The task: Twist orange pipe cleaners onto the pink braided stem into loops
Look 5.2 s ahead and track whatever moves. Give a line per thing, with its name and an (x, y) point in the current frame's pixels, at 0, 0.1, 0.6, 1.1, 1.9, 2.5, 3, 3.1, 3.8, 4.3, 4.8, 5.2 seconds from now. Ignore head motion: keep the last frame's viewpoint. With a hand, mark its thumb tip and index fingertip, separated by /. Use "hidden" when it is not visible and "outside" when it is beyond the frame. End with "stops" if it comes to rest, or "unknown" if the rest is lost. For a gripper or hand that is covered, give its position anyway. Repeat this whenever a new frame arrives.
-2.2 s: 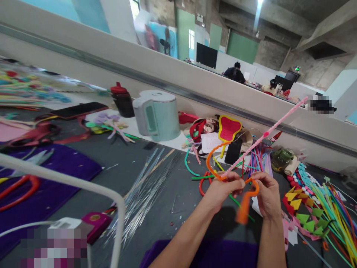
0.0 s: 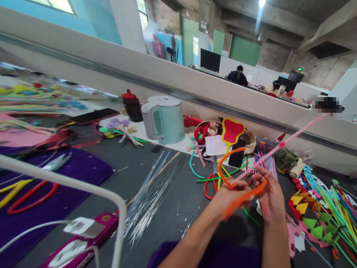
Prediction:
pink braided stem with orange pipe cleaner loops: (245, 174) (242, 171) (246, 173) (242, 166) (242, 159) (241, 158) (238, 158) (238, 157) (239, 160) (243, 163) (244, 162) (242, 165)
right hand: (268, 173)/(259, 169) (268, 174)/(261, 169) (258, 176)/(259, 175) (269, 173)/(261, 164) (259, 178)/(263, 176) (259, 175)/(260, 175) (272, 174)/(269, 176) (273, 175)/(269, 178) (278, 177)/(275, 175) (262, 183)/(260, 182) (259, 186)/(256, 186) (258, 177)/(260, 184)

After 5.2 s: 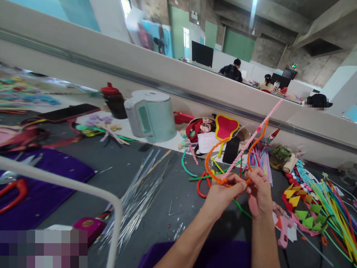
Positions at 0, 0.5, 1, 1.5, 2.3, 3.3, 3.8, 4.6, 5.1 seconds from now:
pink braided stem with orange pipe cleaner loops: (235, 162) (241, 170) (237, 163) (236, 160) (235, 160) (238, 160) (240, 166) (249, 153) (247, 153)
left hand: (246, 186)/(246, 192) (249, 189)/(251, 196) (250, 190)/(248, 194) (247, 187)/(243, 190) (243, 182)/(241, 189) (246, 190)/(243, 192) (243, 187)/(237, 189) (246, 176)/(243, 175) (242, 175)/(239, 175)
right hand: (251, 174)/(254, 181) (255, 171)/(256, 175) (258, 171)/(252, 169) (257, 172)/(256, 171) (252, 173)/(256, 172) (256, 181)/(255, 175) (252, 173)/(255, 173) (246, 171)/(251, 173) (254, 168)/(252, 168)

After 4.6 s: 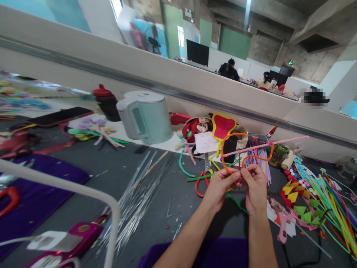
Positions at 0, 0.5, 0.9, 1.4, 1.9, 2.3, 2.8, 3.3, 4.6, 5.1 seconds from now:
pink braided stem with orange pipe cleaner loops: (245, 151) (243, 151) (244, 153) (240, 153) (237, 151) (243, 153) (252, 156) (259, 164) (227, 146) (226, 145)
left hand: (242, 175)/(240, 174) (238, 174)/(236, 173) (238, 174)/(236, 174) (236, 173)/(235, 172) (235, 172)/(233, 171) (239, 175)/(238, 175) (243, 179)/(239, 179) (246, 184)/(243, 186) (225, 165)/(223, 166) (226, 165)/(223, 165)
right hand: (243, 170)/(248, 171) (250, 166)/(249, 166) (263, 166)/(261, 169) (257, 168)/(256, 170) (255, 167)/(251, 173) (263, 165)/(262, 173) (256, 171)/(255, 166) (247, 175)/(248, 176) (235, 171)/(237, 171) (245, 167)/(244, 171)

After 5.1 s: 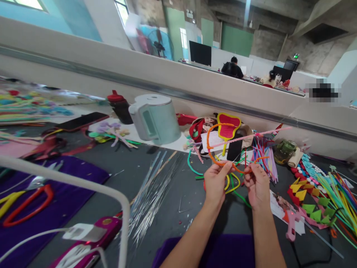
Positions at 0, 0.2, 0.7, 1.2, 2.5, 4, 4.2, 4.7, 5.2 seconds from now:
pink braided stem with orange pipe cleaner loops: (231, 143) (230, 145) (236, 144) (240, 146) (245, 151) (241, 149) (239, 147) (236, 149) (242, 153)
left hand: (233, 163)/(230, 163) (229, 162)/(226, 161) (233, 163)/(231, 163) (236, 165)/(234, 165) (246, 171)/(243, 172) (237, 167)/(237, 168) (236, 166)/(234, 165) (236, 166)/(235, 166) (242, 169)/(239, 170)
right hand: (251, 164)/(250, 168) (251, 166)/(248, 168) (250, 167)/(250, 163) (240, 171)/(239, 172) (244, 170)/(248, 172) (243, 170)/(242, 172) (240, 171)/(240, 172) (249, 172)/(244, 169) (253, 169)/(249, 167)

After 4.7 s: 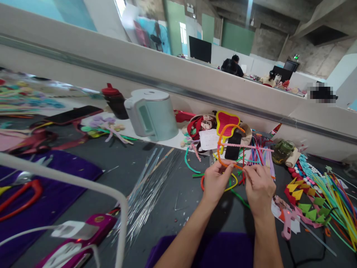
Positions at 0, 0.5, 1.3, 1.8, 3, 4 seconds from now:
pink braided stem with orange pipe cleaner loops: (234, 147) (240, 152) (235, 146) (236, 146) (244, 150) (252, 156)
left hand: (234, 165)/(233, 165) (240, 168)/(237, 169) (230, 162)/(226, 162) (230, 162)/(226, 162) (235, 167)/(229, 167) (245, 177)/(238, 175)
right hand: (247, 171)/(242, 169) (251, 169)/(247, 167) (255, 168)/(250, 162) (253, 169)/(249, 163) (265, 164)/(262, 162) (259, 163)/(260, 166)

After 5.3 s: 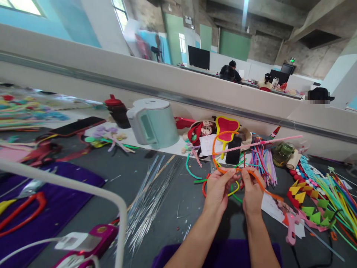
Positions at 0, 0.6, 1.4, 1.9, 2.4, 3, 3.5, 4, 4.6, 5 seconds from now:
pink braided stem with orange pipe cleaner loops: (237, 150) (236, 151) (239, 154) (244, 159) (243, 166) (231, 185) (229, 186) (226, 193) (223, 197) (222, 199)
left hand: (237, 171)/(232, 171) (235, 169)/(230, 170) (238, 172)/(232, 173) (242, 177)/(243, 179) (234, 169)/(234, 168) (242, 179)/(243, 173) (233, 174)/(235, 174) (221, 166)/(220, 165) (217, 163)/(218, 167) (218, 166)/(219, 170)
right hand: (244, 170)/(242, 172) (239, 173)/(240, 171) (241, 173)/(246, 170) (244, 170)/(247, 176) (258, 171)/(256, 172) (247, 174)/(244, 174) (248, 173)/(243, 173) (243, 176)/(238, 176) (238, 178)/(235, 182) (238, 174)/(228, 180)

